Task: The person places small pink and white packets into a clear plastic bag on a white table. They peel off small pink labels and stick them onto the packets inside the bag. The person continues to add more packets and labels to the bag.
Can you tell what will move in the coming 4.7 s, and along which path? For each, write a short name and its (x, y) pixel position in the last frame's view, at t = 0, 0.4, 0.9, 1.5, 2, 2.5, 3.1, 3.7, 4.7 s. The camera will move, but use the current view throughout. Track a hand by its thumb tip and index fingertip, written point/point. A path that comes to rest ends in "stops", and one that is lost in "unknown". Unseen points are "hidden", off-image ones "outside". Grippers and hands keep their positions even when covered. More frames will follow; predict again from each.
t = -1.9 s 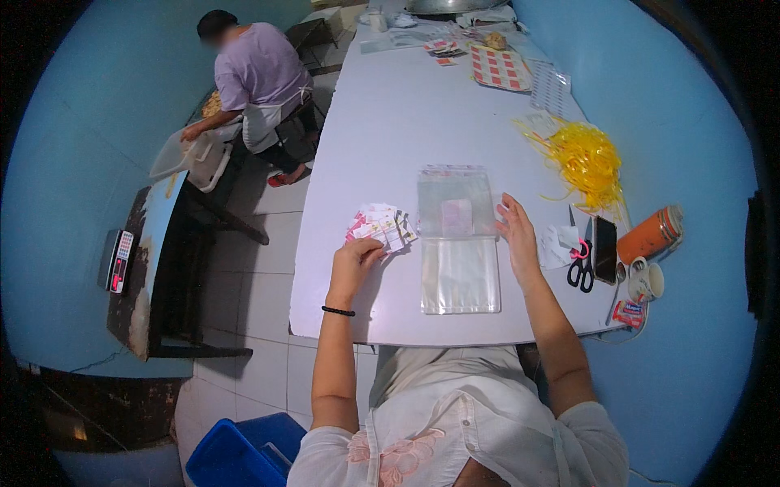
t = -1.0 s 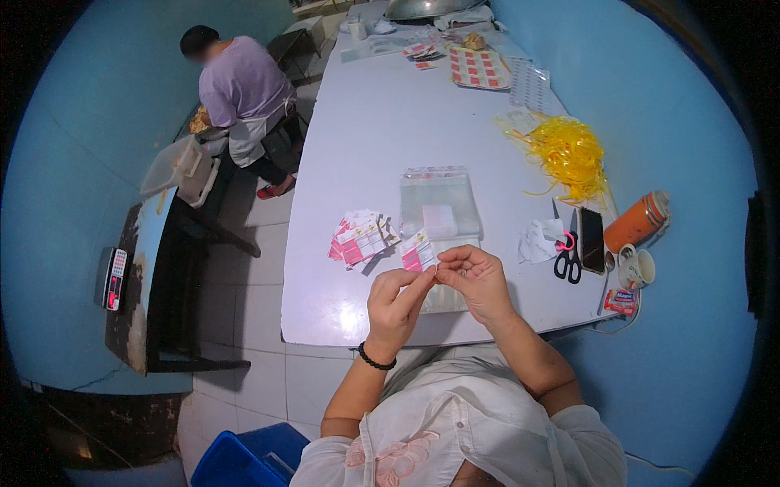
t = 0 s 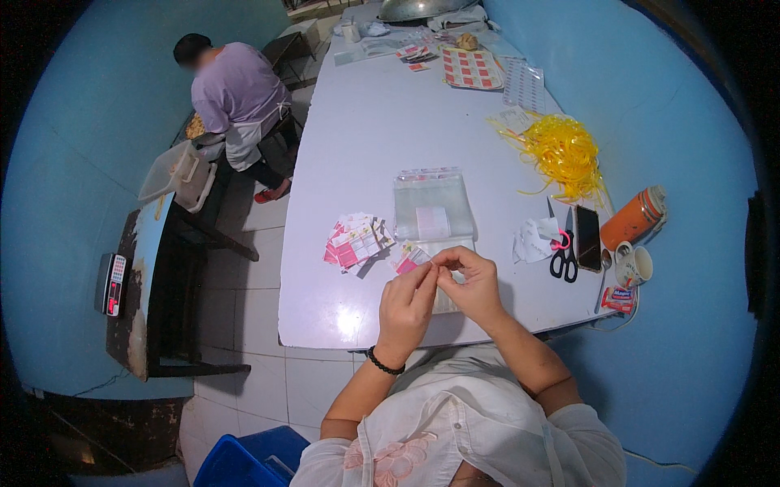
pink and white label: (409, 257) (421, 247) (369, 248) (439, 269) (441, 267) (438, 265) (433, 222) stops
pink and white label: hidden hidden hidden hidden hidden hidden (350, 243) (408, 252) (411, 253)
clear plastic bag: (439, 287) (439, 287) (439, 287) (439, 287) (439, 287) (438, 277) (428, 207) stops
white label backing paper: hidden (430, 263) (525, 230) (535, 236) hidden hidden hidden hidden hidden
left hand: (432, 286)/(436, 266) (422, 275)/(422, 265) (364, 264)/(364, 260) (436, 303)/(434, 295) (441, 294)/(434, 284) (403, 270)/(397, 258) (358, 255)/(352, 249) (426, 283)/(423, 268) (430, 285)/(436, 266)
right hand: (438, 269)/(436, 259) (444, 269)/(438, 262) (511, 244)/(510, 234) (446, 256)/(452, 257) (458, 285)/(455, 254) (469, 279)/(467, 266) (460, 224)/(463, 202) (431, 274)/(431, 256) (438, 268)/(439, 262)

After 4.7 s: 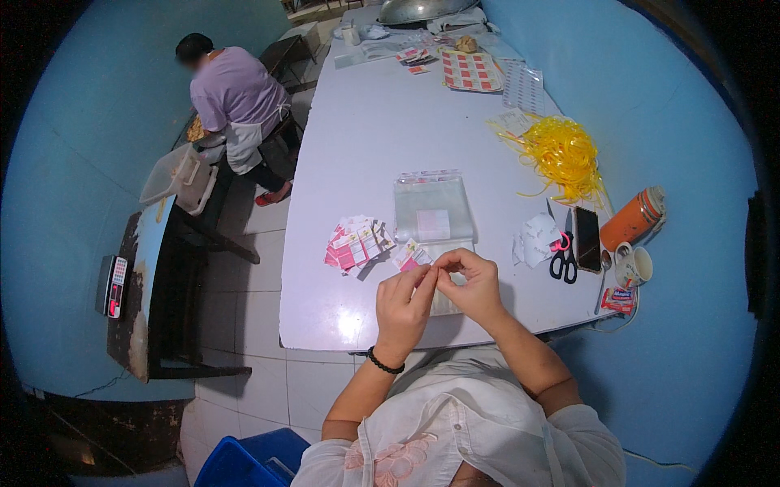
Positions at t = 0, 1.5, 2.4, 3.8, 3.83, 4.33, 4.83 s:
pink and white label: (411, 256) (362, 249) (438, 268) (433, 226) stops
clear plastic bag: (439, 290) (439, 290) (439, 290) (431, 214) stops
left hand: (430, 287)/(436, 268) (354, 265)/(351, 259) (435, 303)/(433, 291) (364, 264)/(358, 258) (363, 263)/(357, 257) (377, 264)/(370, 257) (369, 256)/(365, 248)
right hand: (437, 270)/(438, 264) (535, 237)/(533, 226) (448, 266)/(455, 261) (469, 230)/(466, 212) (464, 235)/(462, 215) (446, 254)/(444, 235) (437, 262)/(436, 243)

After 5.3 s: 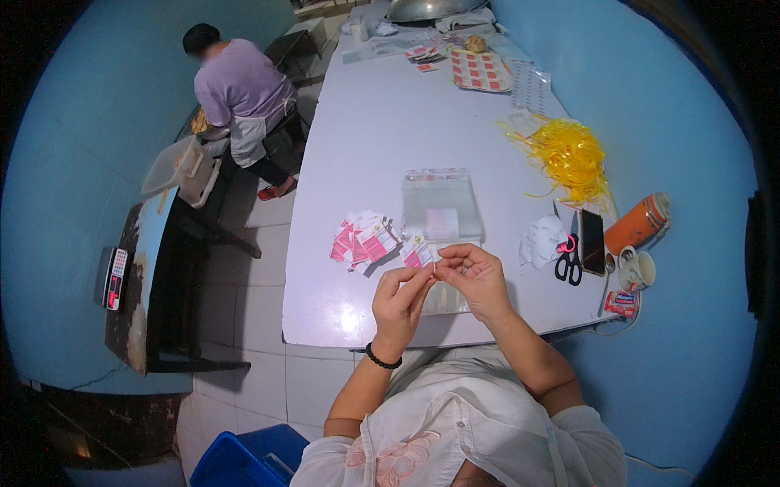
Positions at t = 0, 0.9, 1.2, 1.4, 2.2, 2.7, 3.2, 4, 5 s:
pink and white label: (418, 252) (423, 253) (423, 255) (421, 254) (389, 251) (446, 269) (447, 266) (441, 222) (442, 223)
pink and white label: hidden hidden hidden hidden hidden hidden hidden (369, 235) (418, 250)
clear plastic bag: (444, 289) (444, 289) (444, 289) (444, 289) (444, 289) (444, 289) (444, 289) (440, 212) (442, 207)
left hand: (430, 280)/(430, 265) (437, 285)/(444, 266) (440, 284)/(448, 266) (437, 279)/(443, 262) (383, 263)/(382, 256) (440, 303)/(439, 295) (447, 292)/(438, 278) (381, 252)/(380, 244) (432, 285)/(433, 271)
right hand: (436, 273)/(438, 251) (448, 267)/(448, 261) (450, 266)/(448, 262) (449, 266)/(447, 260) (513, 243)/(517, 233) (455, 258)/(461, 257) (466, 286)/(468, 258) (483, 222)/(474, 213) (439, 276)/(441, 256)

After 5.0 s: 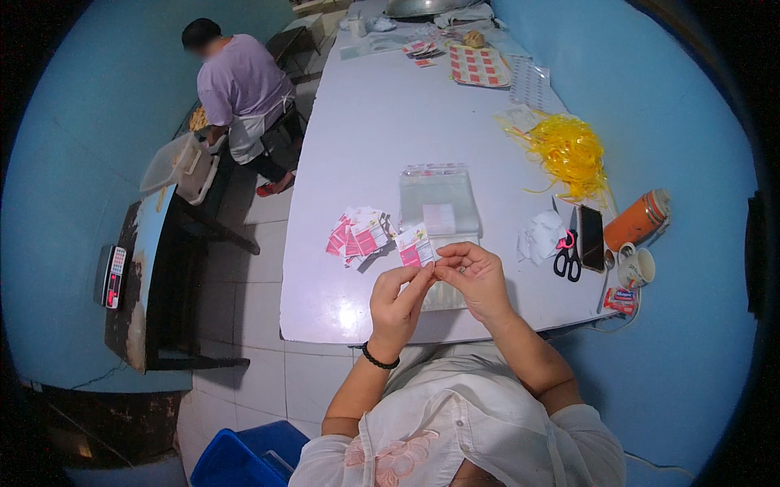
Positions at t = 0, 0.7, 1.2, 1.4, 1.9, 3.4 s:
pink and white label: (414, 246) (415, 239) (415, 240) (418, 240) (419, 249) (386, 240)
left hand: (429, 281)/(430, 267) (428, 278)/(432, 261) (431, 279)/(435, 260) (432, 277)/(433, 258) (435, 283)/(441, 263) (391, 262)/(390, 256)
right hand: (436, 271)/(438, 251) (439, 265)/(442, 253) (443, 263)/(443, 254) (443, 264)/(443, 257) (447, 264)/(447, 259) (492, 251)/(494, 241)

